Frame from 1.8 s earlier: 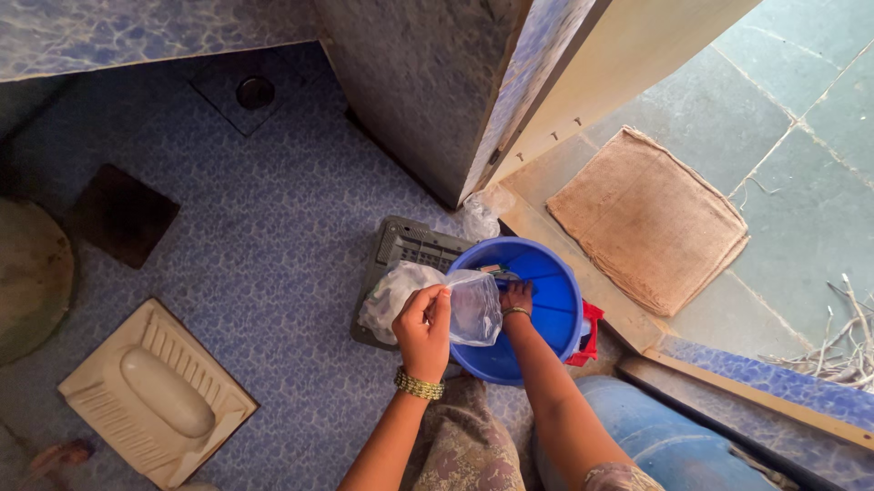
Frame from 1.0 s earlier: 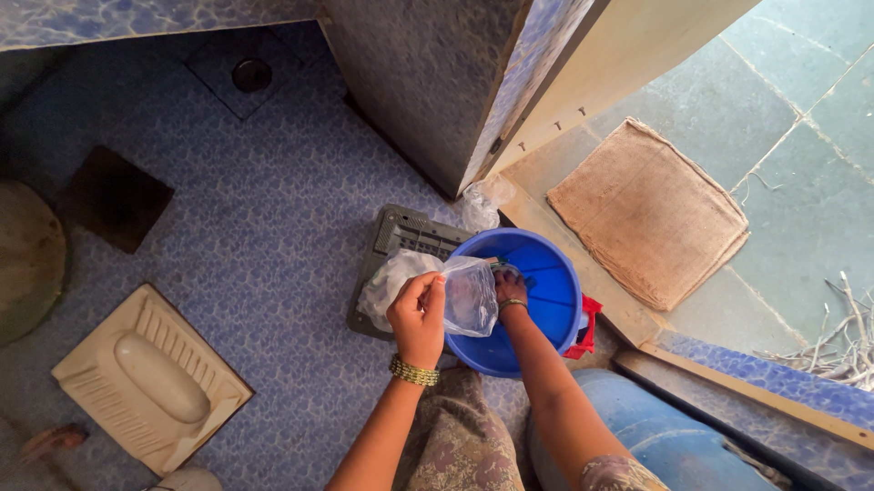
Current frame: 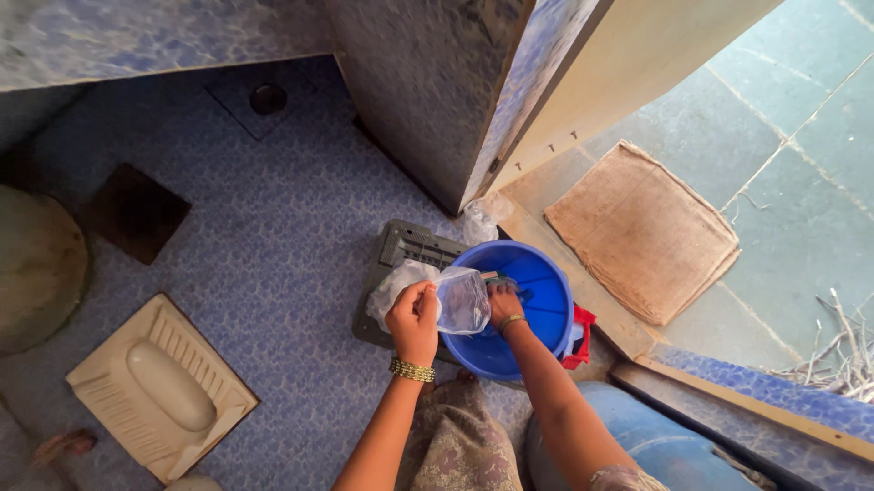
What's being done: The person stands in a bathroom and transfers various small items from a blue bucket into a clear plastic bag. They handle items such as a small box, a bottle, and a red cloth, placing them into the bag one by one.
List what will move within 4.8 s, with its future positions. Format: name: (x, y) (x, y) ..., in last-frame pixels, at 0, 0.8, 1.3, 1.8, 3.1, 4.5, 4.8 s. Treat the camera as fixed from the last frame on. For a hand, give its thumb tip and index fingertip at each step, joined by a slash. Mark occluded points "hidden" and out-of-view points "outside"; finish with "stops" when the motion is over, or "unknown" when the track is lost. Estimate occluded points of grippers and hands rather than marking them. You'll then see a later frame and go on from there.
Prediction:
clear plastic bag: (432, 299) (442, 299) (448, 311) (446, 318) (433, 317) (429, 310) (431, 303)
left hand: (431, 287)/(431, 283) (426, 284)/(425, 282) (424, 286)/(424, 283) (433, 290)/(432, 288) (462, 290)/(462, 289) (467, 299)/(467, 295) (486, 303)/(486, 298)
right hand: (482, 301)/(482, 289) (493, 338)/(492, 322) (502, 343)/(490, 327) (490, 346)/(467, 320) (446, 301)/(454, 289) (435, 292)/(438, 295) (434, 294)/(418, 277)

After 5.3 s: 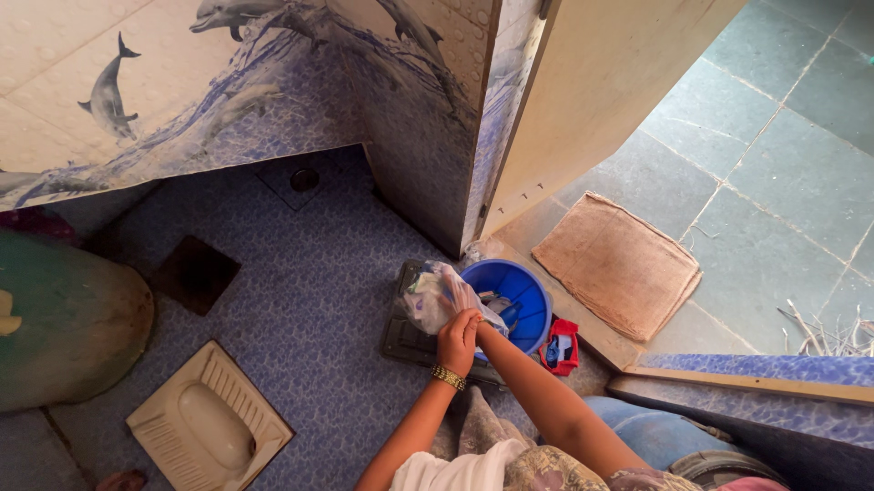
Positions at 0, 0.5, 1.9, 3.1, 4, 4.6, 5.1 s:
clear plastic bag: (440, 299) (440, 308) (430, 288) (464, 277) (468, 283) (466, 283) (454, 319)
left hand: (475, 315)/(478, 311) (472, 296)/(473, 294) (475, 301)/(479, 293) (458, 292)/(461, 285) (475, 321)/(482, 311) (465, 301)/(471, 296) (461, 296)/(464, 291)
right hand: (434, 289)/(428, 279) (438, 308)/(439, 303) (444, 299)/(445, 296) (441, 298)/(444, 290) (441, 300)/(439, 276) (440, 318)/(444, 299) (447, 339)/(447, 314)

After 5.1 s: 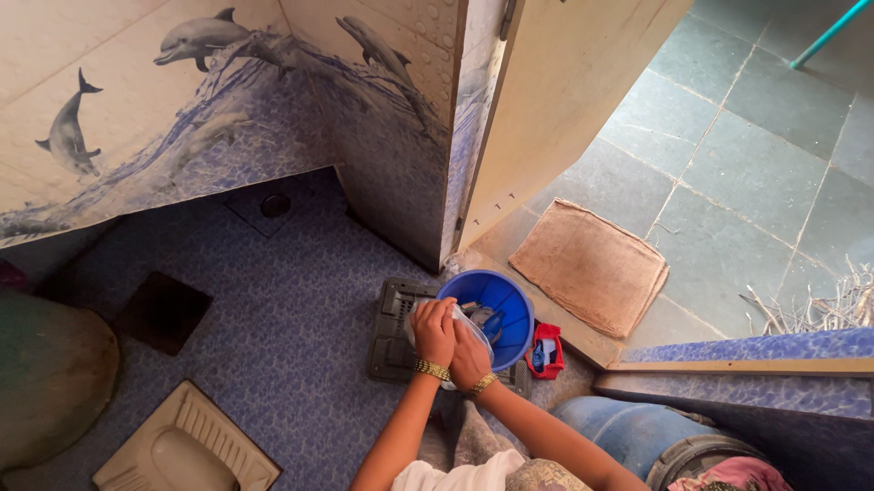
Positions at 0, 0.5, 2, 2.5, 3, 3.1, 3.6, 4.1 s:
clear plastic bag: (447, 329) (442, 323) (449, 320) (452, 326) (446, 332) (443, 332) (426, 333) (424, 332)
small blue bottle: hidden hidden hidden hidden (455, 349) (450, 343) (434, 353) (428, 353)
left hand: (451, 305)/(454, 300) (455, 318)/(458, 311) (458, 320)/(464, 315) (458, 320)/(464, 316) (441, 312)/(446, 307) (435, 309)/(441, 308) (420, 315)/(429, 319) (413, 316)/(423, 323)
right hand: (441, 350)/(439, 325) (457, 318)/(459, 314) (448, 353)/(440, 340) (449, 367)/(454, 345) (466, 322)/(461, 317) (475, 312)/(469, 308) (489, 324)/(486, 320) (488, 332)/(484, 328)

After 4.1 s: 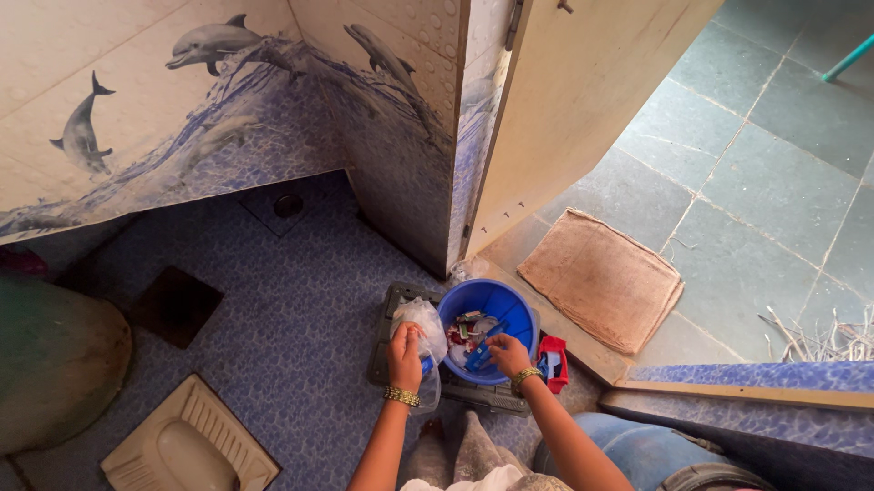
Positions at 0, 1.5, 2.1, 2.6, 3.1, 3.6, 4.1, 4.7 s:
clear plastic bag: (422, 344) (416, 340) (401, 340) (399, 344) (398, 334) (403, 334) (408, 330) (407, 328)
small blue bottle: (425, 366) (413, 367) (395, 367) (392, 370) (398, 362) (403, 363) stops
left hand: (412, 327)/(421, 334) (405, 330)/(414, 340) (388, 333)/(397, 345) (386, 338)/(394, 350) (390, 335)/(398, 345) (393, 332)/(403, 338) (396, 334)/(407, 340) (400, 337)/(411, 342)
right hand: (489, 346)/(485, 342) (480, 335)/(478, 330) (470, 339)/(471, 335) (467, 335)/(475, 333) (480, 336)/(480, 335) (475, 337)/(474, 336) (467, 344)/(466, 338) (468, 351)/(472, 342)

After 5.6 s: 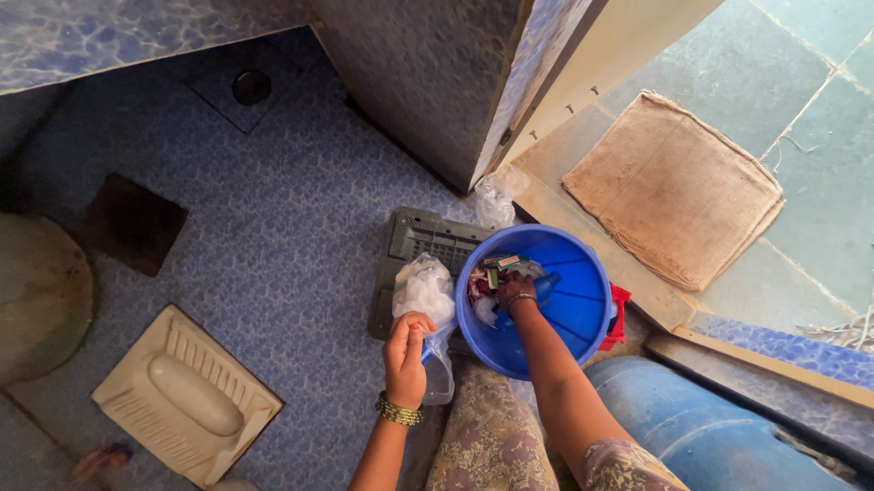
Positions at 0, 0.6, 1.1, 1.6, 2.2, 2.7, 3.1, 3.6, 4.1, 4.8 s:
clear plastic bag: (425, 311) (428, 308) (430, 312) (427, 315) (428, 315) (433, 328) (445, 327) (446, 346) (450, 349) (454, 378)
small blue bottle: (426, 353) (433, 349) (434, 351) (431, 353) (437, 350) (444, 344) (451, 331) (453, 350) (459, 352) (471, 363)
handful of small red and white packets and tubes: (485, 278) (490, 277) (486, 275) (484, 279) (488, 284) (495, 294) (512, 303) (514, 323) (531, 372) outside
left hand: (417, 323)/(430, 327) (422, 321)/(435, 324) (423, 325)/(436, 326) (419, 324)/(431, 329) (419, 314)/(432, 319) (406, 306)/(413, 304) (401, 312)/(408, 306) (406, 317)/(414, 310) (414, 318)/(424, 314) (427, 319)/(437, 314)
right hand: (500, 292)/(501, 288) (501, 289)/(500, 286) (489, 280)/(487, 273) (487, 287)/(489, 291) (481, 291)/(478, 275) (488, 292)/(487, 278) (498, 298)/(495, 287) (505, 306)/(500, 292) (515, 323)/(511, 310) (493, 385)/(487, 372)

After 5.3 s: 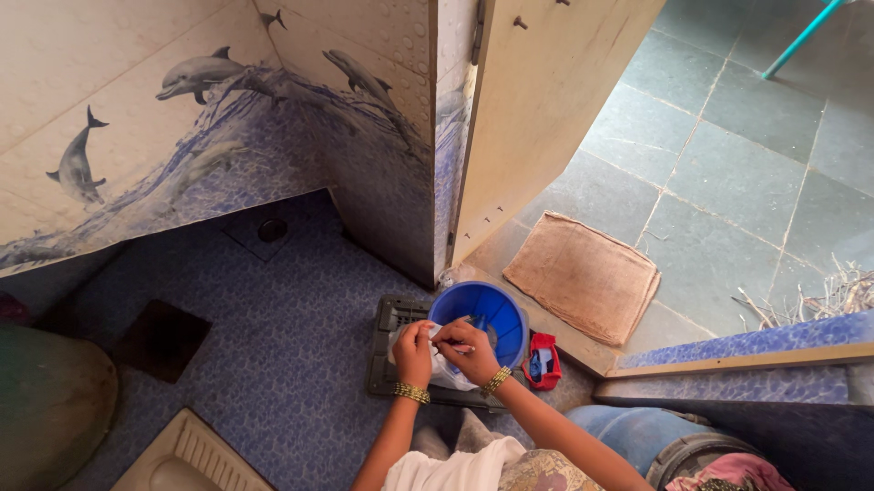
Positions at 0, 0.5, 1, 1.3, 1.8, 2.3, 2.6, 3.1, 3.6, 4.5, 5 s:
clear plastic bag: (436, 355) (440, 354) (450, 347) (452, 348) (457, 351) (448, 350) (451, 349) (445, 359) (433, 357) (439, 351) (448, 359)
left hand: (423, 325)/(430, 326) (432, 326)/(438, 327) (446, 334)/(452, 335) (458, 338)/(463, 339) (450, 338)/(454, 336) (444, 336)/(450, 337) (446, 337)/(451, 337) (440, 334)/(445, 334) (425, 331)/(432, 330) (423, 328)/(429, 327) (422, 326)/(428, 325)
right hand: (441, 347)/(438, 340) (443, 350)/(440, 342) (450, 361)/(447, 355) (447, 370)/(444, 365) (449, 369)/(447, 365) (451, 366)/(445, 358) (452, 364)/(450, 355) (450, 362)/(445, 347) (454, 352)/(448, 345) (464, 341)/(466, 323) (459, 336)/(462, 329)

